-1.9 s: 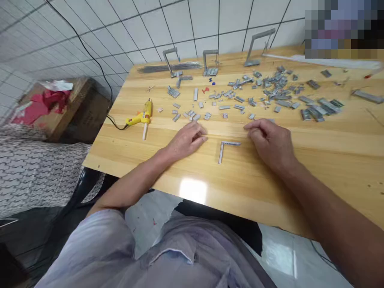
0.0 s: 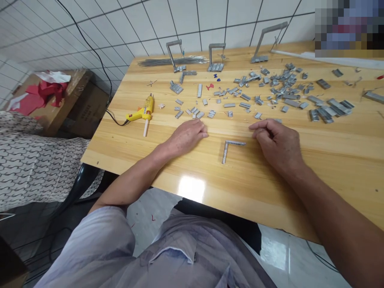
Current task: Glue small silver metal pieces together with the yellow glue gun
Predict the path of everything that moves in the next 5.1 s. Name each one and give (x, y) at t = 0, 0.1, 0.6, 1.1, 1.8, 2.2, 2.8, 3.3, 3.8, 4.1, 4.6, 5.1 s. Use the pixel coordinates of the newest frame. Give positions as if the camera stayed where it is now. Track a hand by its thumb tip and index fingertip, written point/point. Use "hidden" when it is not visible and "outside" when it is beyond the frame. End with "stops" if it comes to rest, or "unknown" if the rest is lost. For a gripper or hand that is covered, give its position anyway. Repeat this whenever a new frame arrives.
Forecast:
yellow glue gun: (147, 110) (147, 110) (147, 110) (147, 110) (147, 110) (147, 110) (147, 110) (148, 105) (149, 111) (166, 131) (187, 149) (187, 147)
L-shaped silver metal piece: (229, 145) (229, 145) (229, 145) (229, 145) (229, 145) (231, 144) (249, 141) (255, 141) stops
left hand: (206, 132)/(202, 137) (204, 130)/(202, 136) (201, 133)/(205, 135) (200, 133)/(199, 139) (203, 130)/(206, 135) (201, 131)/(207, 135) (202, 129)/(206, 136) (147, 109)/(151, 108) (142, 116)/(145, 108) (156, 132)/(163, 123) (175, 147)/(188, 138) (178, 147)/(189, 136)
right hand: (258, 130)/(249, 131) (259, 131)/(249, 130) (259, 131)/(249, 130) (260, 130)/(248, 130) (247, 144)/(243, 143) (244, 140)/(241, 143) (264, 139)/(260, 142) (271, 137)/(266, 139) (268, 137)/(262, 138) stops

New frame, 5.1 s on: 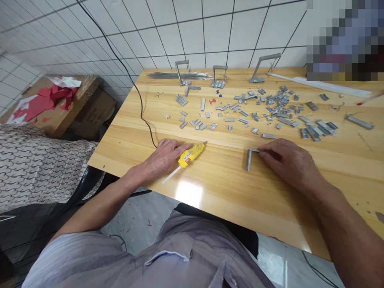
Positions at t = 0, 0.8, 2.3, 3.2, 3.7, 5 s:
yellow glue gun: (190, 156) (181, 147) (157, 127) (156, 129) (157, 132) (154, 121)
left hand: (181, 155)/(192, 146) (172, 149)/(182, 139) (149, 133)/(154, 124) (147, 135)/(154, 126) (147, 137)/(155, 128) (144, 125)/(144, 115)

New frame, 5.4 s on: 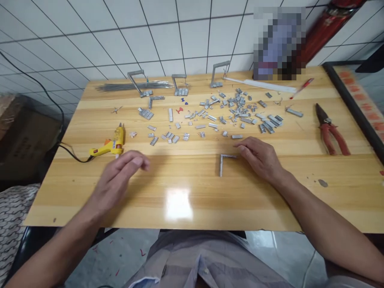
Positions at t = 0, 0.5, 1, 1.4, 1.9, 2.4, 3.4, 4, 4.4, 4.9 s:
L-shaped silver metal piece: (223, 158) (223, 158) (222, 158) (220, 157) (236, 147) (268, 142) stops
small silver metal piece: (175, 139) (175, 139) (175, 139) (175, 139) (175, 139) (175, 139) (175, 139) (173, 138) (178, 139) (189, 156)
left hand: (143, 158)/(148, 164) (191, 152)/(194, 146) (209, 164)/(204, 164) (216, 162)/(209, 171) (217, 168)/(211, 177) (228, 188)/(216, 190) (232, 223)/(234, 204) (171, 142)/(169, 141) (174, 142)/(175, 141) (188, 159)/(188, 156)
right hand: (239, 146)/(232, 146) (234, 149)/(230, 149) (231, 152)/(228, 150) (229, 154)/(226, 156) (243, 144)/(240, 144) (275, 142)/(276, 144) (211, 197)/(197, 191) (206, 181)/(200, 187) (205, 180)/(199, 187) (207, 176)/(200, 178)

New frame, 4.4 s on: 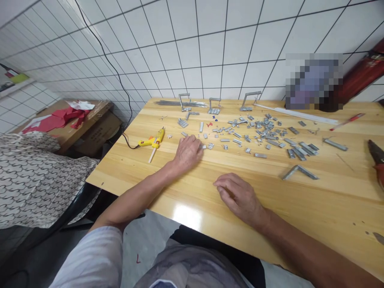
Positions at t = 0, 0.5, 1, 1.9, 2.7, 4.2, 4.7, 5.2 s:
small silver metal piece: (203, 147) (211, 161) (220, 175) (216, 176) (216, 175) (218, 178) stops
left hand: (200, 148)/(201, 148) (210, 163)/(210, 160) (223, 180)/(222, 172) (215, 179)/(214, 175) (214, 177)/(217, 172) (216, 179)/(218, 174) (215, 177)/(219, 174) (167, 143)/(169, 143)
right hand: (222, 185)/(215, 188) (224, 182)/(218, 180) (226, 175)/(224, 174) (225, 177)/(219, 171) (224, 178)/(219, 173) (225, 180)/(222, 176) (223, 180)/(221, 175) (224, 179)/(219, 175)

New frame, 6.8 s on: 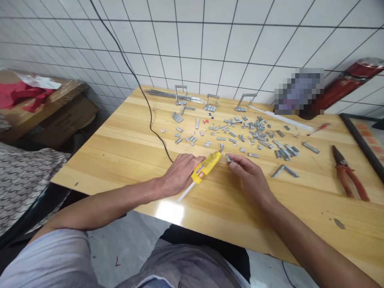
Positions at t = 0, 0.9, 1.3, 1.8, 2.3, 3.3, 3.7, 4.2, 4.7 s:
yellow glue gun: (205, 167) (211, 178) stops
left hand: (201, 172)/(206, 161) (202, 183)/(210, 169) (201, 180)/(209, 169) stops

